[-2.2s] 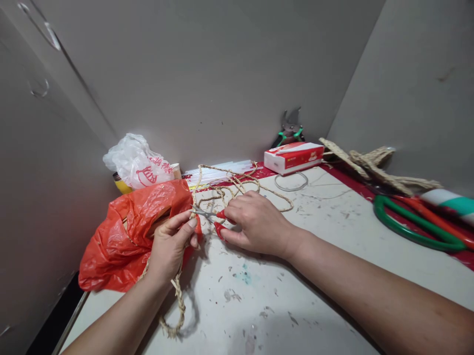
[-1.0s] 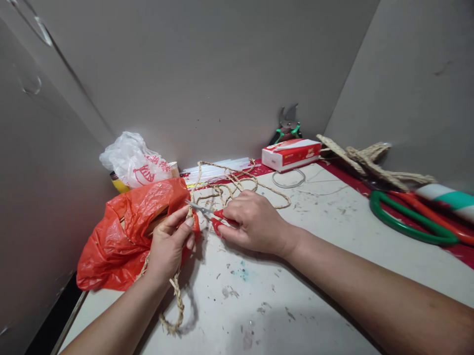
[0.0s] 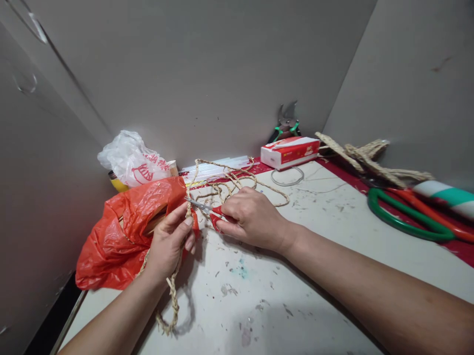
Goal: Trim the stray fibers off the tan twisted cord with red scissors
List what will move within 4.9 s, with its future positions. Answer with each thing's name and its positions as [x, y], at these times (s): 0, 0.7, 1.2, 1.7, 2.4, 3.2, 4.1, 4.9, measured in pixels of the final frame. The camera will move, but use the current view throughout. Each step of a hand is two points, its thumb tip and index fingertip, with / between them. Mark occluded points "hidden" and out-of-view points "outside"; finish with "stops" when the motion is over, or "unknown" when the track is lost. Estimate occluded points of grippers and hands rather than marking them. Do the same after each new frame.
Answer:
left hand: [195, 219]/[192, 202] [190, 219]/[189, 209] [190, 217]/[186, 208] [190, 215]/[186, 205] [193, 218]/[189, 208] [194, 220]/[190, 208] [196, 221]/[192, 206] [191, 217]/[187, 214]
right hand: [217, 220]/[230, 225] [216, 230]/[223, 222] [214, 221]/[224, 211] [214, 224]/[223, 223] [213, 225]/[225, 228] [215, 224]/[225, 217] [216, 220]/[227, 224] [215, 221]/[225, 222]

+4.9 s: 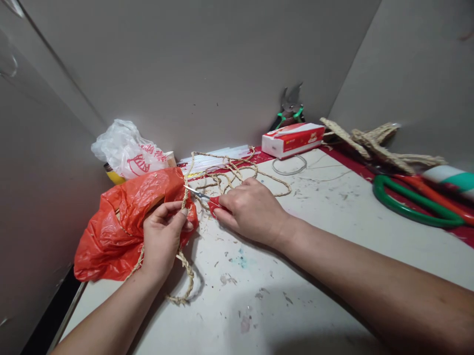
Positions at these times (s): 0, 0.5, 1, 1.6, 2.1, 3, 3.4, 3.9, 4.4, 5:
small red-handled scissors: [205, 198] [202, 207] [202, 205] [203, 204] [202, 204] [213, 189] [215, 189] [219, 175] [218, 178] [204, 193]
tan twisted cord: [184, 206] [183, 206] [181, 203] [185, 204] [184, 201] [201, 209] [212, 216] [215, 211] [216, 217] [215, 225]
left hand: [189, 208]/[185, 205] [190, 209]/[183, 201] [189, 206]/[182, 202] [191, 208]/[185, 203] [187, 207]/[184, 198] [206, 218]/[201, 211] [216, 232]/[222, 228] [219, 232]/[211, 206] [224, 235]/[228, 221] [224, 233]/[225, 233]
right hand: [214, 211]/[225, 213] [213, 220]/[222, 212] [212, 217]/[222, 211] [212, 215]/[221, 211] [210, 219]/[223, 212] [209, 201]/[227, 213] [210, 206]/[213, 209] [217, 191]/[223, 198] [223, 194]/[225, 201] [220, 203]/[223, 209]

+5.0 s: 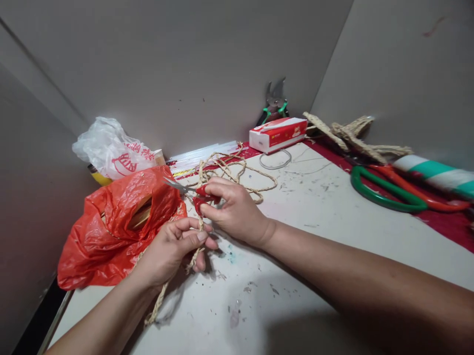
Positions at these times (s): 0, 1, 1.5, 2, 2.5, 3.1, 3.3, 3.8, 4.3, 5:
small red-handled scissors: [190, 192] [196, 204] stops
tan twisted cord: [201, 224] [175, 203] [176, 205] [176, 204] [174, 206] [170, 208] [170, 207] [170, 207] [170, 207] [176, 208]
left hand: [210, 231]/[211, 231] [177, 208]/[182, 201] [179, 207]/[182, 201] [180, 207]/[182, 203] [178, 211]/[181, 197] [173, 212]/[174, 200] [172, 212]/[172, 202] [172, 212]/[176, 198] [172, 212]/[171, 204] [180, 212]/[178, 205]
right hand: [206, 201]/[208, 207] [208, 215]/[220, 211] [207, 215]/[219, 213] [205, 214]/[218, 212] [206, 212]/[219, 210] [208, 213]/[212, 203] [209, 209]/[215, 202] [209, 210]/[215, 204] [210, 210]/[216, 206] [208, 212]/[218, 207]

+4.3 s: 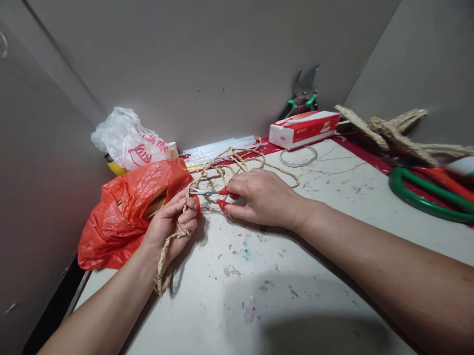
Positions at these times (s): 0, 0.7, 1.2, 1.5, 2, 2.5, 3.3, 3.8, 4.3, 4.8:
small red-handled scissors: [211, 196] [212, 197] [211, 198] [212, 194] [219, 175] [214, 184] [217, 178] [206, 200] stops
tan twisted cord: [187, 198] [192, 200] [191, 199] [191, 198] [201, 193] [211, 207] [208, 202] [189, 193] stops
left hand: [188, 204]/[187, 196] [196, 204]/[195, 197] [196, 203]/[193, 191] [196, 202]/[195, 191] [201, 204]/[203, 191] [216, 215]/[212, 205] [207, 208]/[216, 205] [194, 201]/[194, 199] [195, 201]/[191, 197] [193, 200]/[191, 196]
right hand: [226, 205]/[233, 201] [224, 206]/[234, 202] [222, 207]/[237, 208] [223, 204]/[237, 207] [221, 189]/[233, 203] [214, 196]/[227, 206] [217, 190]/[226, 198] [220, 211]/[225, 203] [219, 209]/[229, 206] [220, 208]/[233, 211]

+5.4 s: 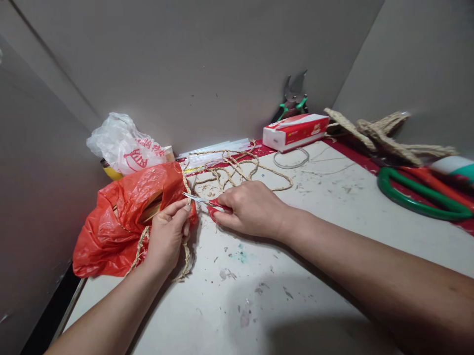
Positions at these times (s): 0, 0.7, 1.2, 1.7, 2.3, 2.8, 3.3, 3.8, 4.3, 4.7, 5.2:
small red-handled scissors: [205, 203] [202, 201] [202, 202] [202, 202] [201, 204] [211, 181] [212, 179] [250, 137] [271, 129] [227, 148] [208, 180]
tan twisted cord: [188, 197] [184, 194] [184, 195] [184, 195] [187, 197] [194, 197] [206, 209] [218, 186] [203, 178] [219, 207] [213, 213]
left hand: [192, 205]/[193, 202] [188, 204]/[186, 201] [188, 204]/[184, 203] [188, 204]/[184, 201] [189, 205]/[186, 203] [196, 205]/[195, 206] [206, 219]/[215, 223] [205, 219]/[202, 205] [117, 224]/[126, 229] [210, 223]/[199, 193] [221, 217]/[214, 221]
right hand: [215, 211]/[228, 214] [213, 214]/[221, 203] [213, 212]/[222, 203] [212, 214]/[221, 208] [211, 216]/[222, 211] [211, 197]/[227, 209] [205, 193]/[216, 202] [243, 141]/[239, 138] [263, 127]/[251, 133] [220, 163]/[223, 173] [217, 191]/[230, 198]

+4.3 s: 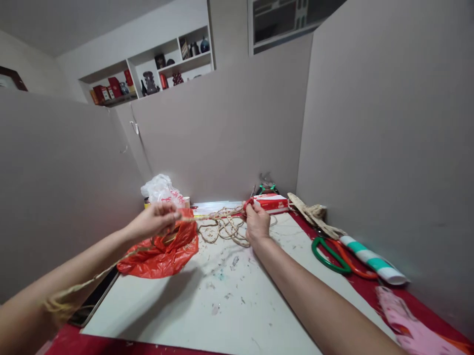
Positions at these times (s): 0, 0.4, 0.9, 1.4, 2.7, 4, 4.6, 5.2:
small red-handled scissors: [250, 201] [222, 207] [212, 220] [208, 225] [214, 252] stops
tan twisted cord: [209, 218] [215, 234] [211, 237] [204, 244] [199, 245] [199, 246] [197, 249] [198, 244]
left hand: [182, 222]/[182, 226] [208, 236]/[206, 224] [214, 239]/[211, 242] [206, 248]/[204, 253] [201, 244]/[200, 244] stops
right hand: [244, 199]/[240, 201] [217, 213]/[219, 218] [216, 227]/[221, 232] [212, 234]/[217, 237] [218, 260]/[227, 258] [220, 260]/[229, 264] [221, 259]/[228, 256] [220, 261]/[229, 264]

